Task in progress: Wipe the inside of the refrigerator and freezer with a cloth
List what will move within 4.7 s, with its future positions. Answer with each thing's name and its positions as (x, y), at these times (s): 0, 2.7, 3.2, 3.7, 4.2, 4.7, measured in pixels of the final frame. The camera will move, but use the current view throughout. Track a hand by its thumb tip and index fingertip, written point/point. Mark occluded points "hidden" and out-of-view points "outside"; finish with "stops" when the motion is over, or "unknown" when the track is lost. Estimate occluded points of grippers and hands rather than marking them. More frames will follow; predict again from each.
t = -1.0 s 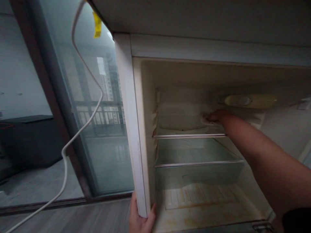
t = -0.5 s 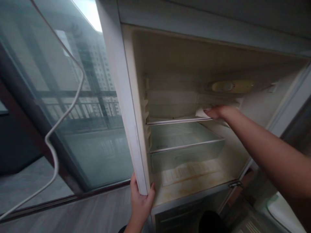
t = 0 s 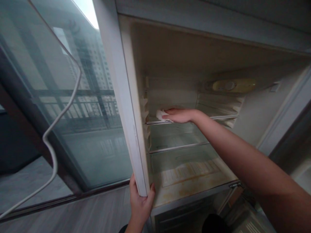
white cleaning cloth: (163, 116) (159, 118) (157, 119) stops
right hand: (161, 117)/(161, 114) (150, 116)/(152, 119) (152, 115)/(154, 120) stops

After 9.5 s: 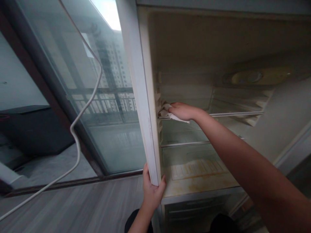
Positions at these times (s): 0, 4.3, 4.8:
white cleaning cloth: (169, 113) (174, 120) (187, 121)
left hand: (162, 176)/(150, 164) (160, 176)/(153, 170) (160, 177)/(151, 170)
right hand: (167, 109)/(167, 113) (170, 122)/(173, 122) unknown

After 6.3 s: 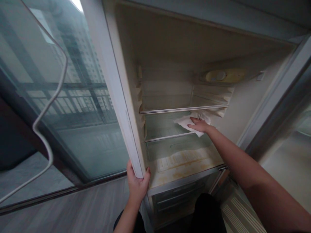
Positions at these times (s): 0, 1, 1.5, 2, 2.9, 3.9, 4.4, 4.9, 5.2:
white cleaning cloth: (192, 123) (153, 128) (172, 123) (189, 119) (155, 132) (155, 132) (165, 128) (172, 125) (176, 124)
right hand: (187, 125)/(190, 119) (143, 126)/(144, 122) unknown

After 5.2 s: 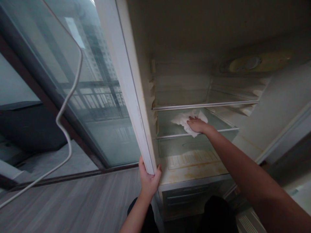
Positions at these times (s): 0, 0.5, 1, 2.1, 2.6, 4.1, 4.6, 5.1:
white cleaning cloth: (190, 122) (165, 123) (166, 133) (166, 161) (192, 156) (214, 126) (166, 125) (201, 117)
right hand: (188, 124)/(187, 123) (157, 123)/(156, 121) (157, 137)/(157, 135) (158, 175)/(156, 163) (191, 165)/(191, 158) (199, 129)/(201, 127) (156, 130)/(158, 125) (190, 118)/(195, 115)

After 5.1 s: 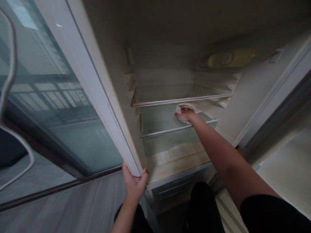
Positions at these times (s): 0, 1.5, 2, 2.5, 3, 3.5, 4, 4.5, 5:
white cleaning cloth: (185, 112) (183, 145) (181, 147) (185, 145) (182, 147) (187, 153) (198, 173) (203, 183) (241, 169)
clear plastic crisper drawer: (177, 135) (179, 136) (179, 135) (179, 135) (180, 135) (181, 140) (186, 154) (191, 162) (189, 161)
left hand: (146, 167)/(133, 160) (146, 168)/(132, 157) (146, 167)/(132, 157) (146, 168)/(131, 156) (146, 167)/(132, 156) (146, 167)/(132, 156) (145, 167)/(130, 156) (147, 161)/(130, 155) (146, 158)/(130, 150)
right hand: (175, 114)/(180, 110) (187, 143)/(187, 143) (183, 143)/(184, 144) (190, 140)/(190, 141) (186, 144)/(186, 142) (188, 149)/(188, 147) (200, 164)/(197, 160) (204, 171)/(202, 171) (221, 170)/(224, 167)

